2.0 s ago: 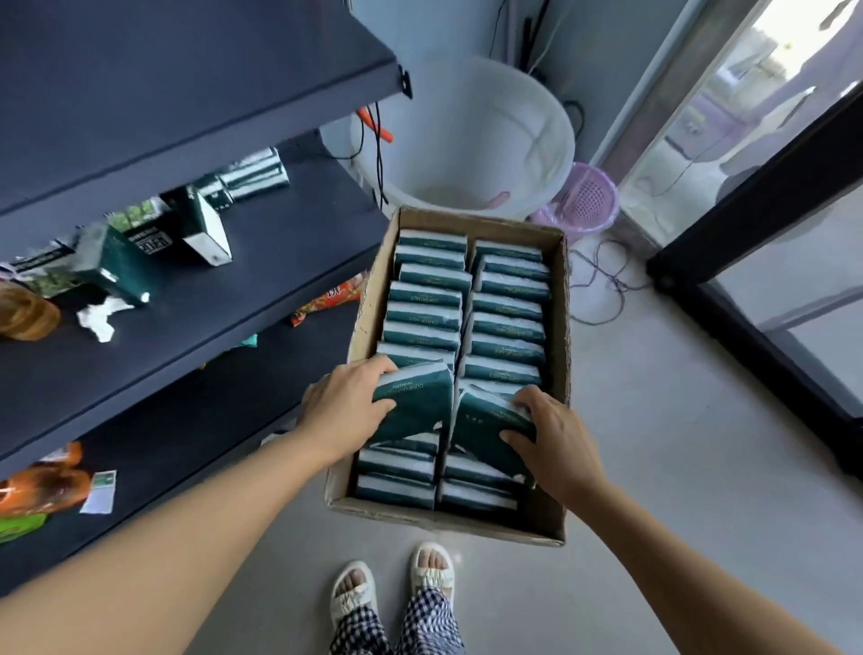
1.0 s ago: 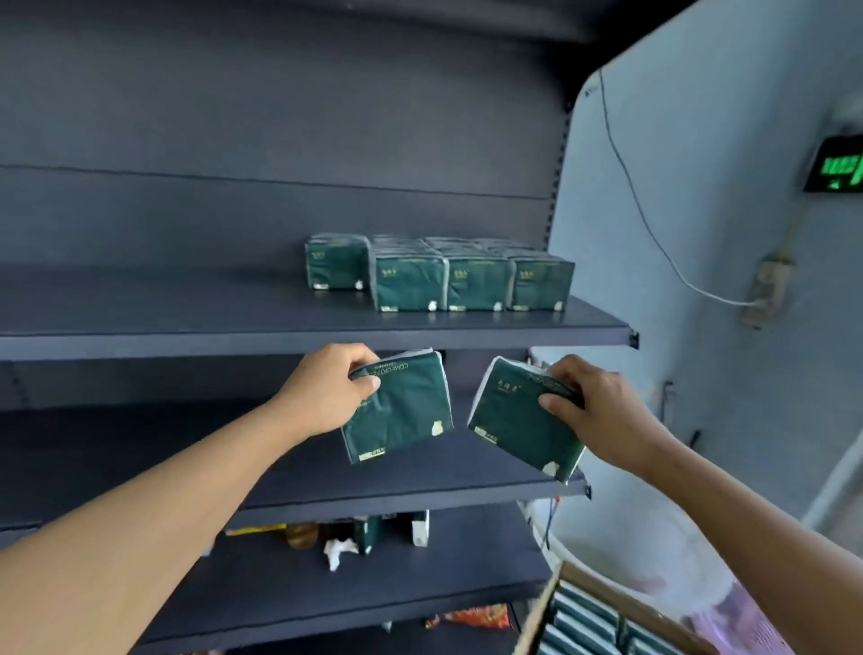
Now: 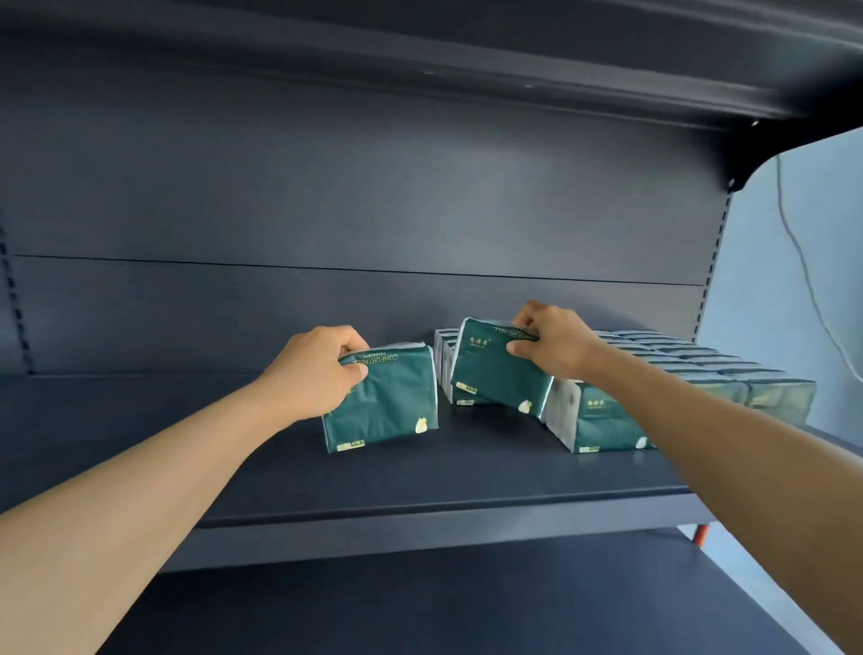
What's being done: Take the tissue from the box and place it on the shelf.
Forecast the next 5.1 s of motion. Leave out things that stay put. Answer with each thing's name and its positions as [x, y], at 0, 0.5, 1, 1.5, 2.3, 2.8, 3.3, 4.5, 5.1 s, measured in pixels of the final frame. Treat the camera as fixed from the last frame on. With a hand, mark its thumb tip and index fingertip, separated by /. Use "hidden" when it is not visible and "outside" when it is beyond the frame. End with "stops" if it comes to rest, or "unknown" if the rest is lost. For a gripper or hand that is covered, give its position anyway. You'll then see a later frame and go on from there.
green tissue pack: [382, 397] [392, 395] [434, 391] [503, 394] stops
green tissue pack: [502, 366] [494, 380] [521, 364] [521, 364] [521, 364] hidden hidden hidden hidden
left hand: [362, 362]/[374, 359] [375, 366]/[386, 361] [420, 363]/[429, 358] [494, 378]/[490, 347] [493, 372]/[463, 329] [623, 493]/[622, 470] outside outside outside
right hand: [508, 343]/[518, 332] [497, 373]/[499, 338] [520, 350]/[521, 317] [572, 341]/[567, 318] [572, 348]/[570, 320] [730, 528]/[728, 478] outside outside outside

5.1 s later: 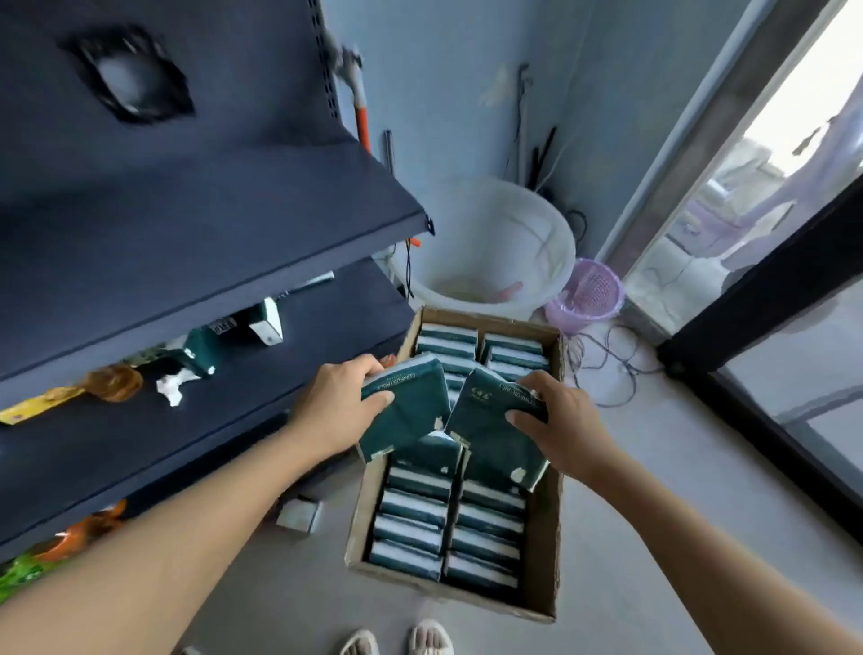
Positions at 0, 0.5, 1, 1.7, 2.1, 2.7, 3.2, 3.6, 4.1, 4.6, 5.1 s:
green tissue pack: [403, 406] outside hidden hidden hidden hidden outside outside stops
green tissue pack: [500, 428] [278, 237] hidden outside outside outside outside outside hidden hidden hidden
left hand: [391, 390]/[385, 380] outside unknown
right hand: [506, 404]/[516, 374] [332, 181]/[337, 162] unknown

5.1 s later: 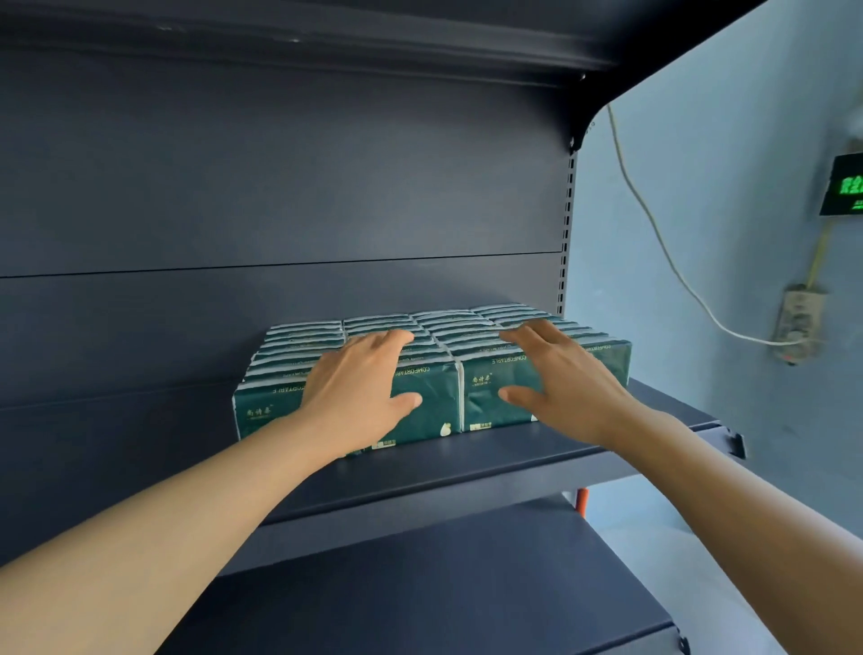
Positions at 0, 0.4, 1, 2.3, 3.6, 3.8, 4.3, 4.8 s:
green tissue pack: hidden hidden outside outside outside outside outside [64, 381]
green tissue pack: hidden hidden outside outside outside [203, 612] [167, 316] [189, 314]
left hand: [423, 384]/[412, 324] [470, 564]/[466, 506] outside outside [8, 638]/[47, 627] outside outside [49, 353]/[66, 353]
right hand: [495, 383]/[499, 323] [587, 586]/[592, 513] outside outside [400, 609]/[403, 554] [280, 501]/[285, 470] [210, 276]/[222, 273] [207, 298]/[214, 291]

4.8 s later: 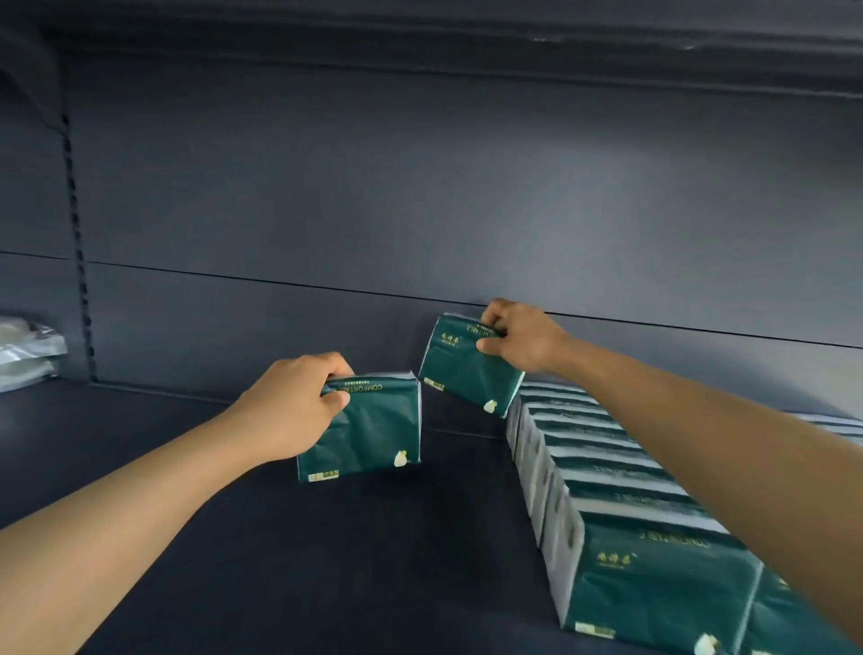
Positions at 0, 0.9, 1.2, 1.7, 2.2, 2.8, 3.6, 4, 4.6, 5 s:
green tissue pack: [360, 427] [398, 417] [465, 413] [476, 419] [470, 425] stops
green tissue pack: [473, 365] [486, 385] [486, 385] [486, 385] [486, 385] hidden hidden hidden hidden hidden
left hand: [344, 386]/[359, 389] [388, 384]/[399, 381] [456, 381]/[460, 376] [453, 414]/[452, 364] [473, 396]/[456, 342] outside/[706, 595] unknown
right hand: [476, 343]/[483, 335] [502, 373]/[496, 359] [552, 358]/[548, 332] [574, 387]/[578, 344] [620, 387]/[616, 331] outside unknown

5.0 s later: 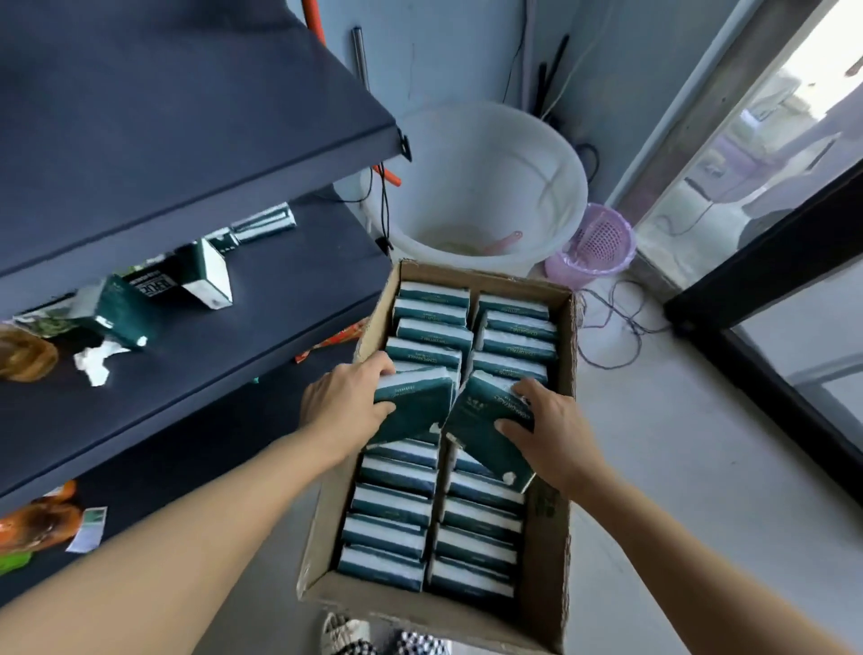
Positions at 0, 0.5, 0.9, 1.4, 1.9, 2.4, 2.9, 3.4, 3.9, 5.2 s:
green tissue pack: [410, 404] [118, 294] hidden hidden hidden hidden hidden hidden hidden hidden
green tissue pack: [496, 428] [401, 270] hidden hidden hidden hidden hidden hidden hidden hidden
left hand: [396, 392]/[396, 366] [14, 240]/[7, 241] unknown
right hand: [497, 412]/[509, 381] [394, 207]/[405, 174] unknown

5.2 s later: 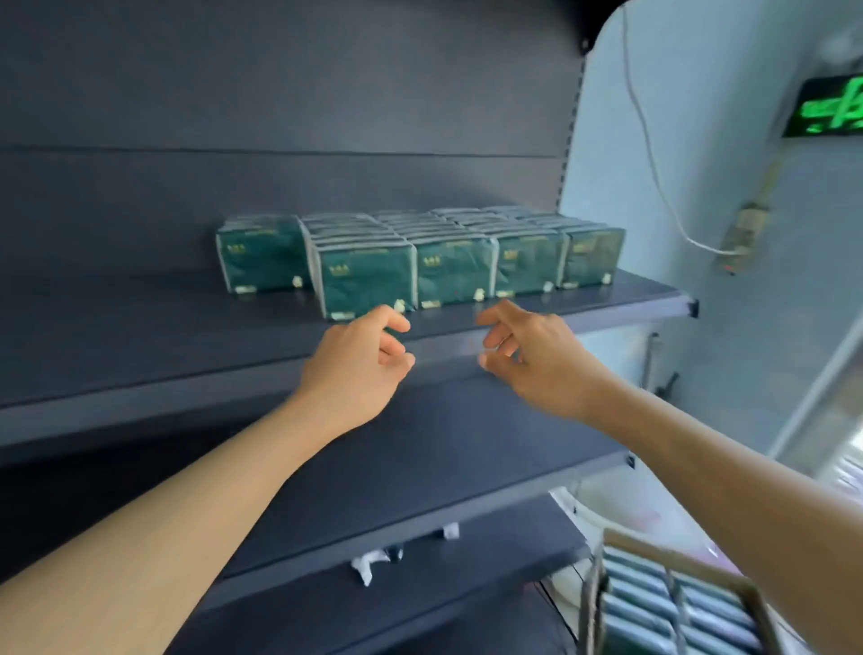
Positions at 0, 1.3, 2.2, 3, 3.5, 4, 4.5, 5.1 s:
green tissue pack: hidden [657, 648] [652, 625] [593, 491] [441, 453] [155, 303] [87, 263] [126, 270]
green tissue pack: hidden outside outside [722, 486] [617, 387] [354, 217] [244, 215] [264, 262]
left hand: [406, 350]/[410, 327] outside/[643, 627] [636, 606]/[634, 592] [563, 461]/[566, 459] [399, 411]/[397, 402] [103, 257]/[124, 255] [50, 224]/[66, 224] [93, 247]/[109, 240]
right hand: [477, 350]/[474, 315] outside/[737, 654] [743, 646]/[744, 623] [729, 448]/[715, 434] [619, 342]/[611, 339] [361, 174]/[369, 178] [246, 182]/[262, 184] [255, 241]/[262, 220]

